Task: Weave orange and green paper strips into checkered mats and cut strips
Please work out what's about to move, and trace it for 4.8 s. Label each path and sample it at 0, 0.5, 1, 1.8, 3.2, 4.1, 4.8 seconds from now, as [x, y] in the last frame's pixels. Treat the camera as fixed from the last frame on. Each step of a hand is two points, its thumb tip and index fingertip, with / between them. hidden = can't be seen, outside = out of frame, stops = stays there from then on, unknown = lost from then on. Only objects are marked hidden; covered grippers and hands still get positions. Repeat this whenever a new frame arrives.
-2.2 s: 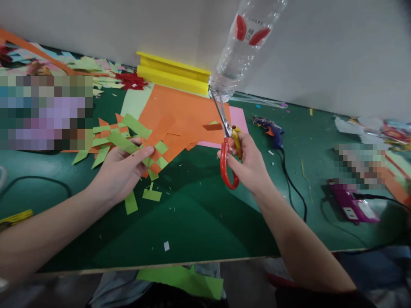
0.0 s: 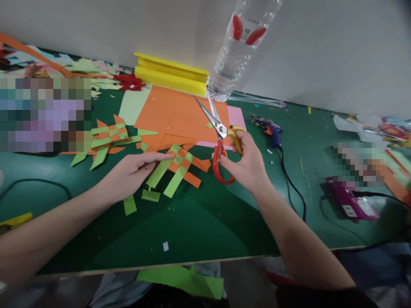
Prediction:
scissors with red and yellow handles: [222, 133] [225, 132] [226, 131] [237, 127] [190, 162] stops
orange and green woven paper mat with square-ended strips: [177, 163] [169, 159] [172, 151] [155, 155] [154, 159] stops
left hand: [163, 167]/[173, 158] [149, 143]/[153, 152] [149, 163]/[170, 147] [155, 154]/[145, 155] [161, 157]/[158, 159] [163, 162]/[161, 159] [165, 163]/[159, 162]
right hand: [217, 155]/[226, 135] [218, 154]/[229, 136] [220, 151]/[230, 135] [225, 149]/[238, 127] [198, 180]/[202, 157] stops

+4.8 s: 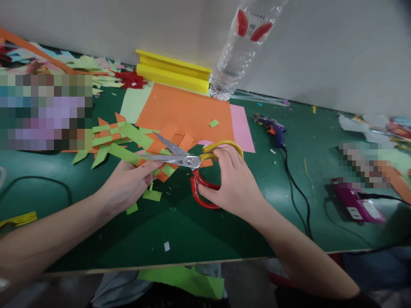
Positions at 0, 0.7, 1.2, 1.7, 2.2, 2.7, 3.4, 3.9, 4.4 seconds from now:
scissors with red and yellow handles: [194, 162] [193, 161] [194, 161] [193, 163] [195, 160] [194, 161] [194, 161] [203, 151] [224, 135]
left hand: [167, 162]/[160, 161] [169, 158]/[167, 155] [168, 158]/[165, 157] [170, 160]/[167, 157] [168, 158]/[168, 157] [169, 161]/[171, 154] [168, 159]/[171, 151] [164, 155]/[155, 155] [157, 163]/[152, 156]
right hand: [200, 180]/[207, 156] [201, 179]/[206, 156] [202, 179]/[205, 157] [200, 182]/[204, 158] [203, 178]/[204, 156] [200, 180]/[205, 155] [203, 179]/[204, 157] [208, 176]/[211, 154] [217, 158]/[225, 141]

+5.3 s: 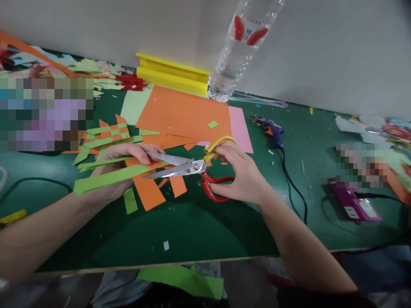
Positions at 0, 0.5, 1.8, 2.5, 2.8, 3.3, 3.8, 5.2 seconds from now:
scissors with red and yellow handles: [200, 167] [199, 168] [194, 177] stops
orange and green woven paper mat with square-ended strips: [146, 169] [147, 170] [146, 180] stops
left hand: [137, 164]/[145, 163] [142, 167]/[144, 165] [152, 178]/[146, 180] [152, 177]/[148, 177] [147, 173]/[146, 179] [151, 173]/[146, 181] [153, 182]/[147, 178] [146, 177]/[144, 182]
right hand: [209, 181]/[209, 158] [210, 181]/[208, 159] [207, 191]/[202, 169] [207, 191]/[202, 170] [209, 193]/[204, 174] [209, 193]/[204, 175] [208, 192]/[203, 173] [206, 192]/[200, 171]

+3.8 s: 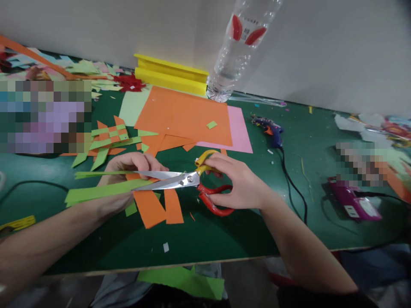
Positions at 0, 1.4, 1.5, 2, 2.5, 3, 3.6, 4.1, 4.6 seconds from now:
scissors with red and yellow handles: [194, 179] [192, 179] [192, 179] [191, 179] [191, 179] [191, 179] [199, 170] [221, 137] [218, 139]
orange and green woven paper mat with square-ended strips: [143, 183] [144, 183] [145, 183] [145, 182] [145, 183] [147, 185] [145, 179] [148, 172] [155, 172]
left hand: [151, 184]/[145, 180] [144, 179]/[142, 184] [146, 179]/[143, 184] [148, 181]/[143, 183] [144, 179]/[144, 182] [151, 179]/[146, 184] [162, 184]/[145, 181] [163, 174]/[153, 165] [167, 167]/[166, 167]
right hand: [207, 192]/[202, 174] [205, 193]/[199, 172] [205, 194]/[200, 173] [204, 195]/[199, 173] [206, 192]/[200, 172] [203, 192]/[201, 173] [211, 183]/[206, 165] [222, 149]/[228, 135] [203, 173]/[200, 160]

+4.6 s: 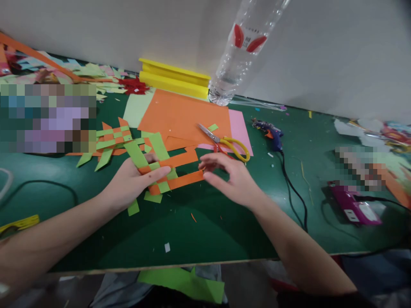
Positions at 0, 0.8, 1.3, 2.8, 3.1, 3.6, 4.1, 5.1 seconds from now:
orange and green woven paper mat with square-ended strips: [158, 173] [170, 171] [173, 153] [177, 184] [176, 184] [176, 188] [178, 183] [176, 180]
left hand: [170, 168]/[168, 168] [166, 162]/[169, 162] [144, 145]/[157, 142] [173, 175]/[173, 172] [173, 175]/[174, 175] [172, 175]/[172, 177] [174, 176]/[174, 171] [171, 179]/[177, 175]
right hand: [205, 175]/[202, 162] [192, 178]/[192, 182] [194, 152]/[197, 156] [183, 175]/[180, 175] [182, 175]/[180, 175] [181, 177]/[179, 178] [184, 173]/[180, 175] [181, 178]/[179, 176]

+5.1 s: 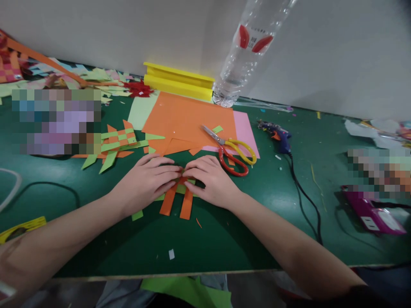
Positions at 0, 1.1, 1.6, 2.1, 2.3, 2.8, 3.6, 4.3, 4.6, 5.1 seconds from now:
orange and green woven paper mat with square-ended strips: [180, 183] [181, 180] [180, 180] [182, 180] [183, 180] [183, 180] [184, 181] [182, 162] [180, 160] [163, 146]
left hand: [175, 182]/[181, 178] [172, 179]/[173, 179] [173, 179]/[171, 178] [173, 180]/[170, 179] [172, 181]/[169, 182] [174, 182]/[170, 182] [173, 180]/[174, 177] [169, 165]/[168, 159] [169, 165]/[166, 172] [156, 150]/[156, 156]
right hand: [185, 181]/[183, 179] [186, 180]/[179, 174] [185, 180]/[179, 174] [190, 175]/[184, 169] [198, 166]/[194, 165] [192, 170]/[193, 174] [193, 170]/[197, 176] [195, 164]/[195, 160] [194, 166]/[196, 159] [227, 149]/[230, 142]

